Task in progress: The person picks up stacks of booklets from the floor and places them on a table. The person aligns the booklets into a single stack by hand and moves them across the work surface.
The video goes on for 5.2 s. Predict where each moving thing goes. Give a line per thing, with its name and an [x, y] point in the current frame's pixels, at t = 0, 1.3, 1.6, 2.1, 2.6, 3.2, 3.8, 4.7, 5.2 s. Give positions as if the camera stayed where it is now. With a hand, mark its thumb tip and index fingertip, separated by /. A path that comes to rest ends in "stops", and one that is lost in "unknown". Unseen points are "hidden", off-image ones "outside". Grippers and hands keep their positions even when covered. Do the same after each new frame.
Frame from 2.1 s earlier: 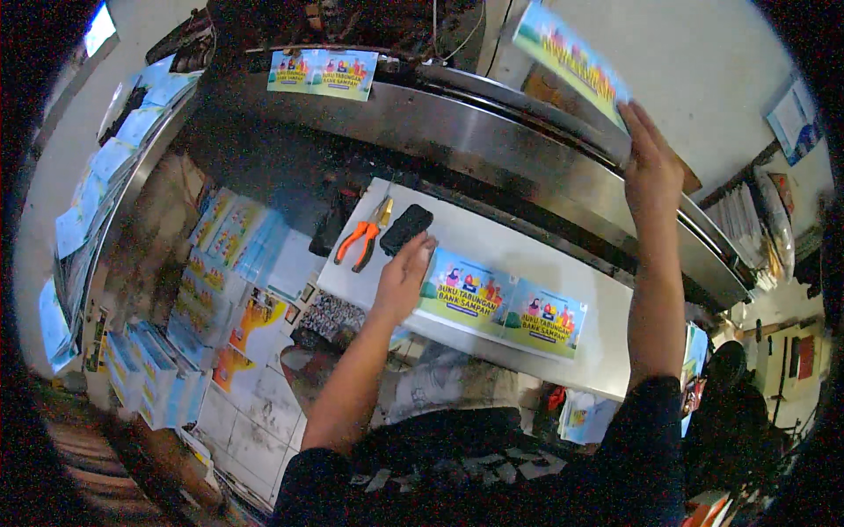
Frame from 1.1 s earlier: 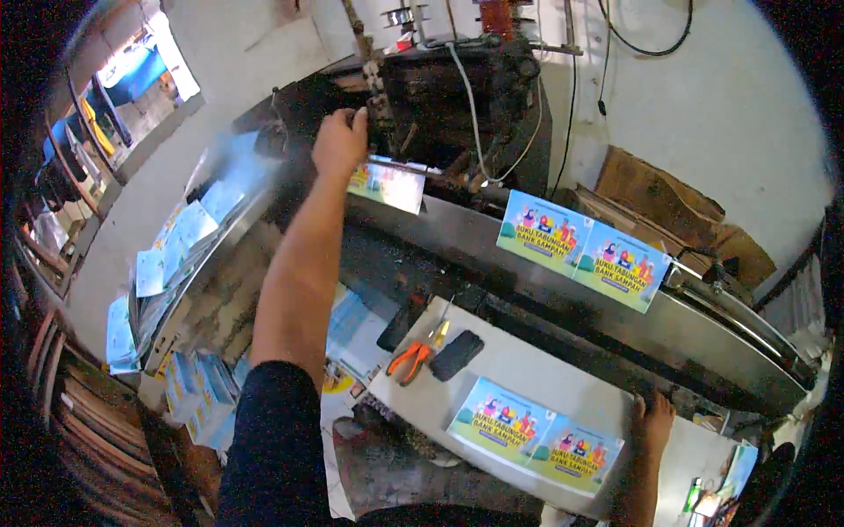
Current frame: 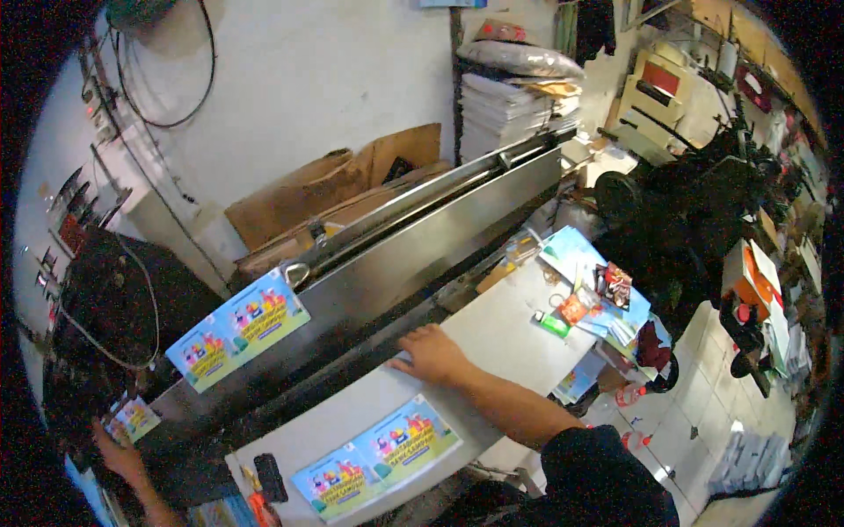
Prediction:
blue and yellow booklet: [373, 461] [176, 375] [145, 423] [145, 423] [145, 423] [145, 423] hidden hidden hidden
blue and yellow booklet: hidden [359, 469] [359, 469] [359, 495] [231, 452] [145, 420] stops
blue and yellow booklet: hidden hidden hidden hidden [363, 464] [358, 472] [356, 481] [191, 421] [141, 465]
left hand: [115, 428]/[98, 421] [298, 483]/[296, 459] [301, 479]/[298, 461] [299, 479]/[298, 459] [298, 480]/[299, 459] [296, 480]/[296, 461] [296, 478]/[298, 459] [286, 480]/[289, 460] [288, 486]/[292, 466]
right hand: [392, 368]/[405, 349] [270, 261]/[237, 254] [310, 324]/[284, 318] [441, 475]/[404, 455] [326, 311]/[302, 303] [422, 463]/[387, 441] [431, 481]/[406, 460] [303, 287]/[274, 282] [389, 436]/[355, 414]

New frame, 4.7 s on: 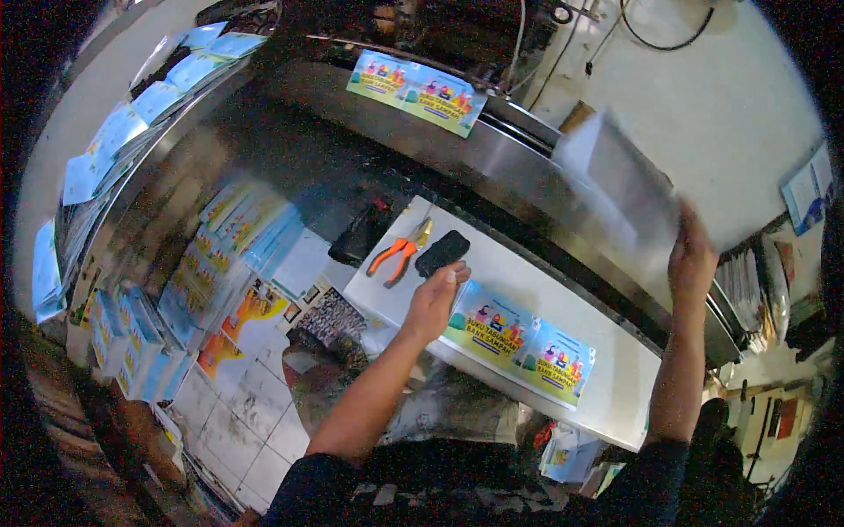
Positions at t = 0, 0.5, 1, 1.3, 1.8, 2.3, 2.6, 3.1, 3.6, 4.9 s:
blue and yellow booklet: [620, 191] [428, 102] [428, 102] [428, 102] [428, 102] [428, 102] [428, 102] [428, 102] [428, 102] hidden
blue and yellow booklet: [521, 343] [521, 343] [510, 357] [519, 349] [530, 338] [509, 366] [507, 367] [641, 137] [418, 93] [418, 93]
blue and yellow booklet: hidden hidden hidden hidden hidden hidden hidden [546, 346] [546, 346] [509, 363]
left hand: [453, 274]/[464, 265] [450, 279]/[462, 272] [461, 278]/[472, 271] [460, 277]/[469, 271] [468, 288]/[469, 277] [447, 271]/[457, 264] [453, 271]/[461, 265] [436, 267]/[453, 263] [446, 276]/[457, 270] [467, 285]/[468, 271]
right hand: [677, 237]/[672, 211] [545, 348]/[551, 309] [526, 408]/[533, 372] [586, 351]/[583, 336] [547, 299]/[559, 271] [541, 416]/[537, 386] [514, 411]/[526, 375] [668, 198]/[663, 161] [562, 443]/[567, 400] [517, 405]/[528, 376]

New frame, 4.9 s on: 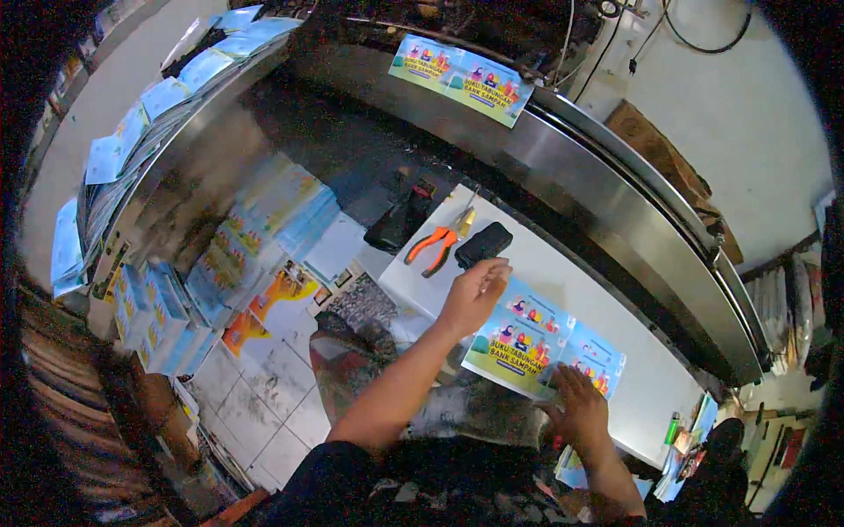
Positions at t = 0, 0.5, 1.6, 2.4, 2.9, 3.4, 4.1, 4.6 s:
blue and yellow booklet: [541, 362] [704, 127] [470, 84] [470, 84] [470, 84] [470, 84] hidden hidden
blue and yellow booklet: hidden [556, 341] [580, 332] [713, 126] [568, 133] stops
blue and yellow booklet: hidden hidden hidden [561, 340] [561, 340] [538, 364] stops
left hand: [505, 279]/[507, 265] [493, 267]/[499, 262] [509, 275]/[509, 268] [503, 275]/[502, 267] [513, 283]/[511, 270] stops
right hand: [545, 406]/[558, 377] [719, 208]/[716, 172] [644, 324]/[643, 314] [731, 167]/[739, 150] [634, 244]/[630, 221] [542, 414]/[556, 376] [562, 401]/[565, 373] [558, 405]/[563, 377]

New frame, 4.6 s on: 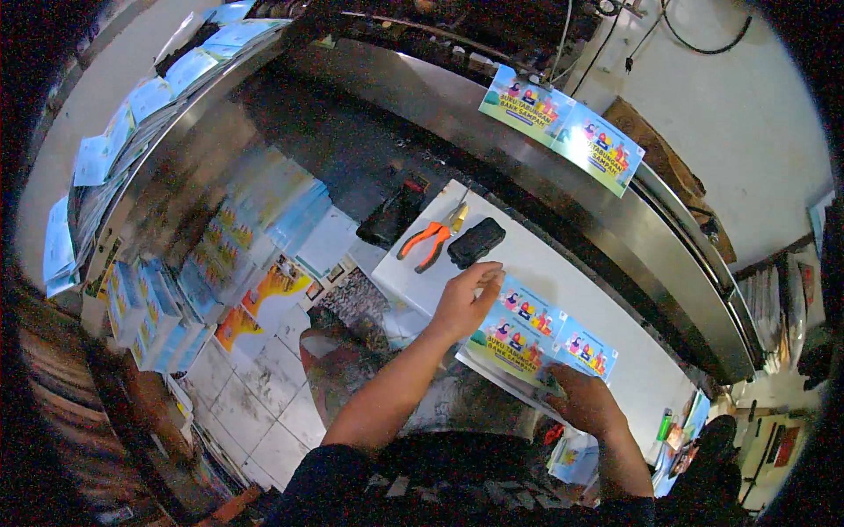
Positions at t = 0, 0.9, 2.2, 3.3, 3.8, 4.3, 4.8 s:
blue and yellow booklet: [533, 362] [535, 363] [700, 105] [459, 74] stops
blue and yellow booklet: [557, 328] [557, 328] [557, 328] [535, 359] [579, 313] [617, 171] [617, 171]
right hand: [550, 400]/[554, 372] [551, 397]/[552, 372] [717, 196]/[715, 158] [535, 406]/[545, 377] [651, 311]/[648, 295] [622, 216]/[620, 197] [576, 269]/[584, 268]

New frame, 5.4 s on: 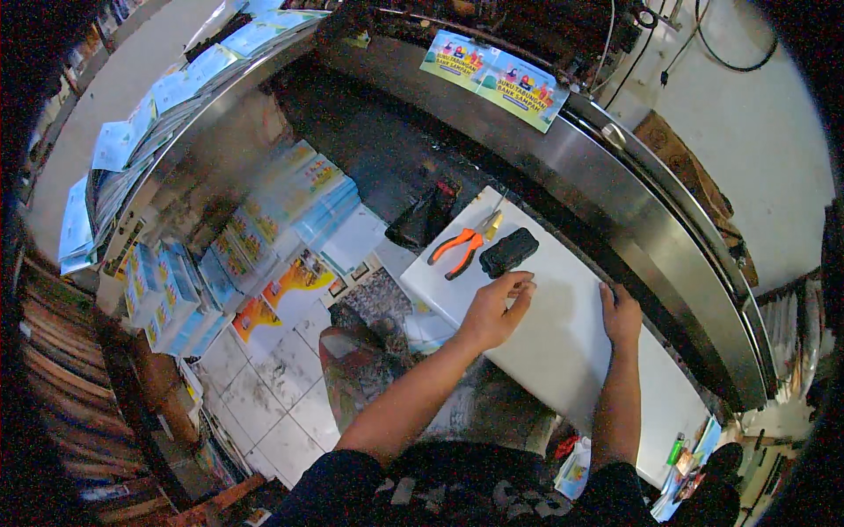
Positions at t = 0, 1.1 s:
left hand: [528, 292]/[529, 276] [316, 342]/[313, 337]

